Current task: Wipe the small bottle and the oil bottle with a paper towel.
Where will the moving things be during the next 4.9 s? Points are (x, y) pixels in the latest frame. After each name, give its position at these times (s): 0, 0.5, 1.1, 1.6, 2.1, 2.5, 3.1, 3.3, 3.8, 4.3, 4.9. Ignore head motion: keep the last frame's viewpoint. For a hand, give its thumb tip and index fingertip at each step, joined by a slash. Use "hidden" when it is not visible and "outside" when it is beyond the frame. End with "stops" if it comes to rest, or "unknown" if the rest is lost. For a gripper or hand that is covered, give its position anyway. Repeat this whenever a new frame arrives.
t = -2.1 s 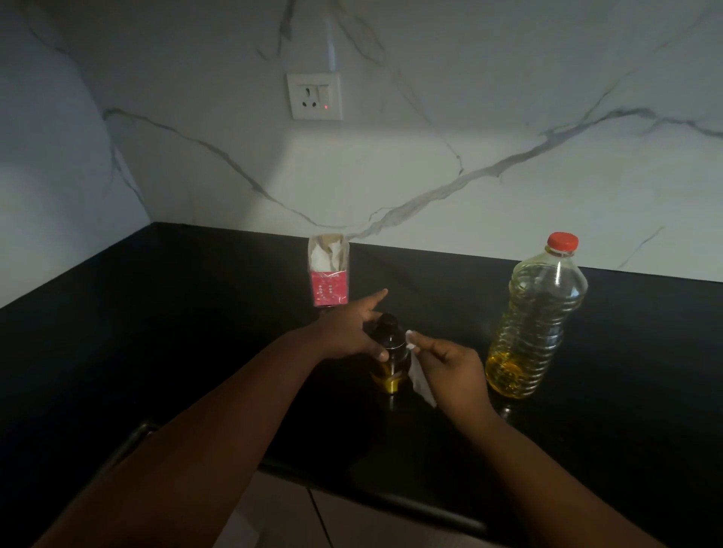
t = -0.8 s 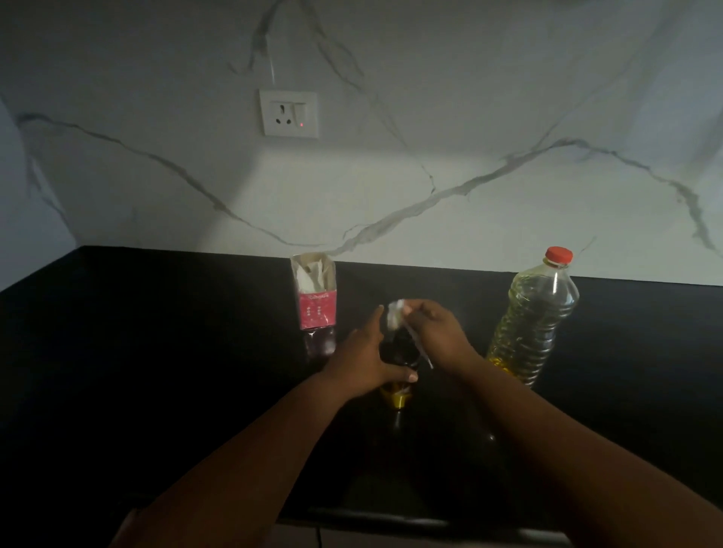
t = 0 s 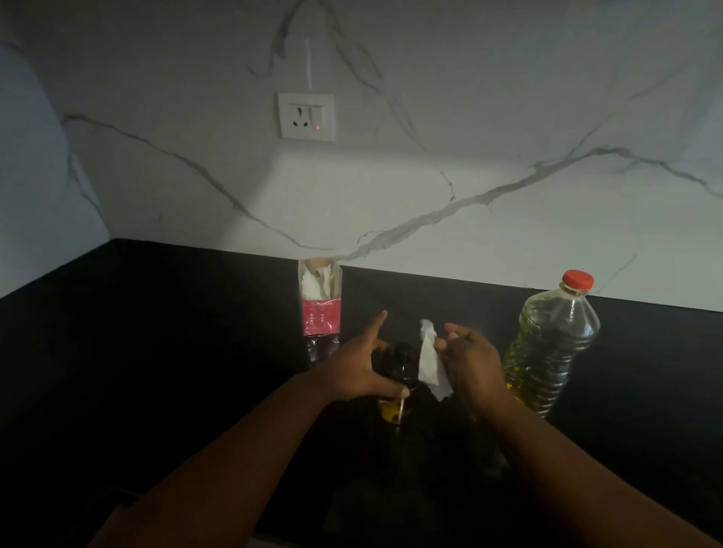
white paper towel: (432, 362) (383, 357) (395, 347) (410, 340) (448, 353) (613, 396) (605, 306) (575, 316) (568, 368) (567, 402) (609, 325)
small bottle with black cap: (398, 384) (396, 399) (396, 387) (397, 382) (409, 391) stops
clear oil bottle with red cap: (551, 347) (551, 347) (551, 347) (551, 347) (551, 347) (551, 347) (533, 353) (519, 346) (541, 342) (541, 352) (542, 359)
left hand: (405, 395)/(384, 312) (382, 381)/(389, 337) (410, 392)/(395, 321) (412, 391)/(406, 335) (428, 400)/(410, 314) (532, 332)/(518, 291) (574, 275)/(574, 263) (565, 272)/(573, 262) (578, 276)/(583, 262) (575, 276)/(586, 263) (577, 277)/(598, 267)
right hand: (448, 338)/(440, 330) (380, 381)/(368, 343) (405, 352)/(390, 329) (413, 382)/(398, 346) (455, 356)/(449, 340) (646, 368)/(637, 360) (573, 315)/(562, 282) (535, 347)/(571, 300) (509, 395)/(571, 357) (573, 380)/(530, 373) (652, 282)/(566, 287)

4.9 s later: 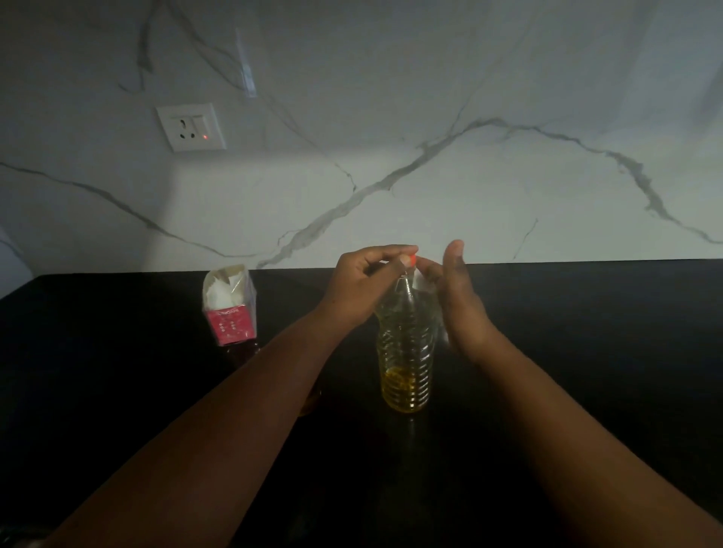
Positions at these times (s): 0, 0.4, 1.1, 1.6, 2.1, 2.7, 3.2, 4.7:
white paper towel: (427, 296) (416, 292) (420, 384) (397, 375) (387, 309) (384, 305) (391, 378) (386, 305)
clear oil bottle with red cap: (407, 336) (398, 341) (393, 343) (376, 344) (367, 342) (358, 344) stops
left hand: (409, 254)/(419, 242) (418, 257)/(415, 248) (397, 262)/(401, 251) (363, 258)/(385, 252) (377, 257)/(374, 238) (376, 267)/(369, 252) (369, 277)/(364, 255) (344, 256)/(354, 254)
right hand: (449, 251)/(395, 265) (401, 301)/(413, 261) (416, 367)/(402, 358) (429, 332)/(369, 338) (420, 282)/(355, 286) (350, 329)/(368, 281) (377, 367)/(359, 358) (419, 275)/(372, 277)

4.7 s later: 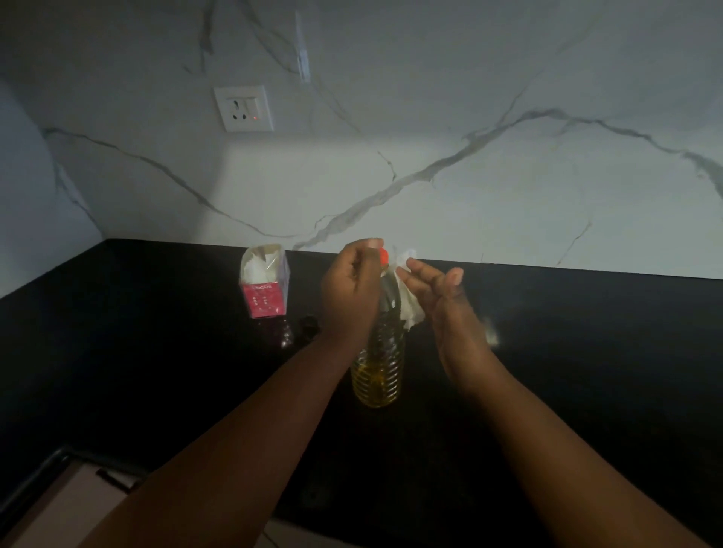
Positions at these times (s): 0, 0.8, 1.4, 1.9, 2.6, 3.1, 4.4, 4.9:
white paper towel: (408, 294) (398, 287) (395, 291) (408, 366) (405, 336) (424, 389) (412, 272) (409, 337)
left hand: (372, 241)/(383, 241) (367, 250)/(386, 256) (371, 246)/(398, 244) (377, 247)/(393, 253) (346, 266)/(366, 261) (381, 248)/(383, 272) (390, 246)/(410, 242) (395, 246)/(410, 242)
right hand: (443, 266)/(398, 265) (374, 301)/(377, 272) (392, 261)/(364, 272) (401, 353)/(379, 338) (411, 326)/(376, 314) (413, 348)/(392, 358) (363, 320)/(387, 263) (425, 315)/(379, 323)

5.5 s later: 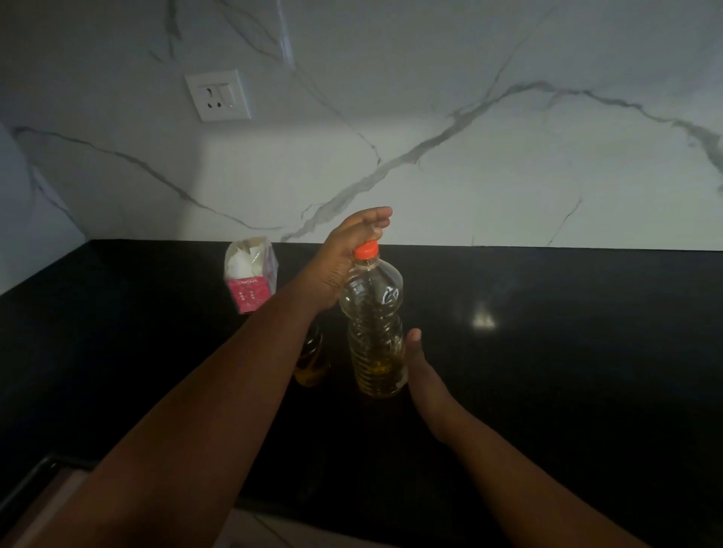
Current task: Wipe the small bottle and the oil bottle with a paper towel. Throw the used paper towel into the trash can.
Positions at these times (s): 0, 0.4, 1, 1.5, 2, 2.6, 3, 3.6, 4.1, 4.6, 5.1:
white paper towel: (401, 373) (402, 371) (405, 386) (416, 400) (433, 478) outside outside outside outside outside outside
left hand: (384, 232)/(393, 214) (378, 231)/(389, 211) (379, 225)/(393, 224) (336, 274)/(332, 249) (384, 492)/(382, 414) outside outside outside outside outside outside
right hand: (413, 330)/(378, 337) (406, 355)/(383, 359) (406, 380)/(400, 377) (407, 432)/(400, 412) (418, 520)/(417, 486) outside outside outside outside outside outside

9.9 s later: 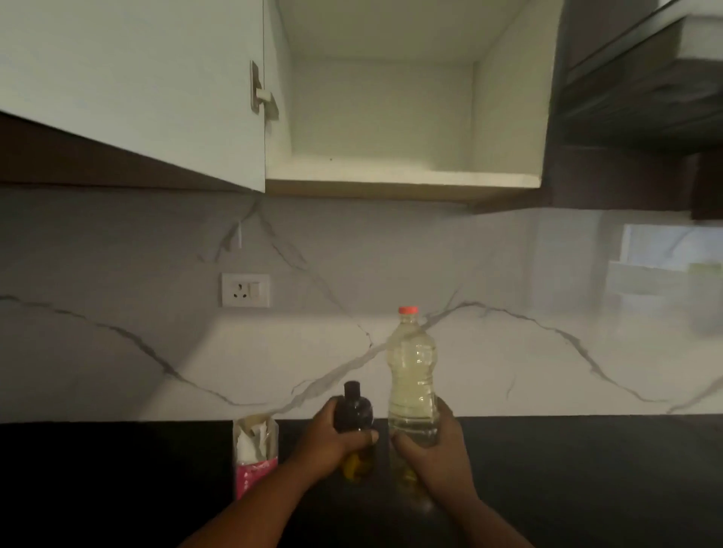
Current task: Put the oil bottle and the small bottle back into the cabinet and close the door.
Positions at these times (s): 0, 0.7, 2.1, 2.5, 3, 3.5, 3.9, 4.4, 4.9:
small bottle with black cap: (355, 433) (419, 134) (381, 146) (383, 144) (384, 136) stops
clear oil bottle with red cap: (412, 400) (477, 101) (457, 119) (460, 117) (463, 108) stops
cabinet door with white inner face: (130, 73) (130, 73) (130, 73) (130, 73) (130, 73) (130, 73) (130, 73) outside outside
left hand: (379, 437)/(359, 403) (450, 108)/(426, 112) (403, 138)/(383, 144) (403, 149)/(360, 151) (384, 175)/(345, 136) (360, 92)/(268, 5) unknown
right hand: (389, 439)/(414, 400) (457, 126)/(485, 98) (436, 150)/(472, 133) (430, 166)/(463, 143) (393, 191)/(430, 156) (333, 157)/(386, 77) outside unknown

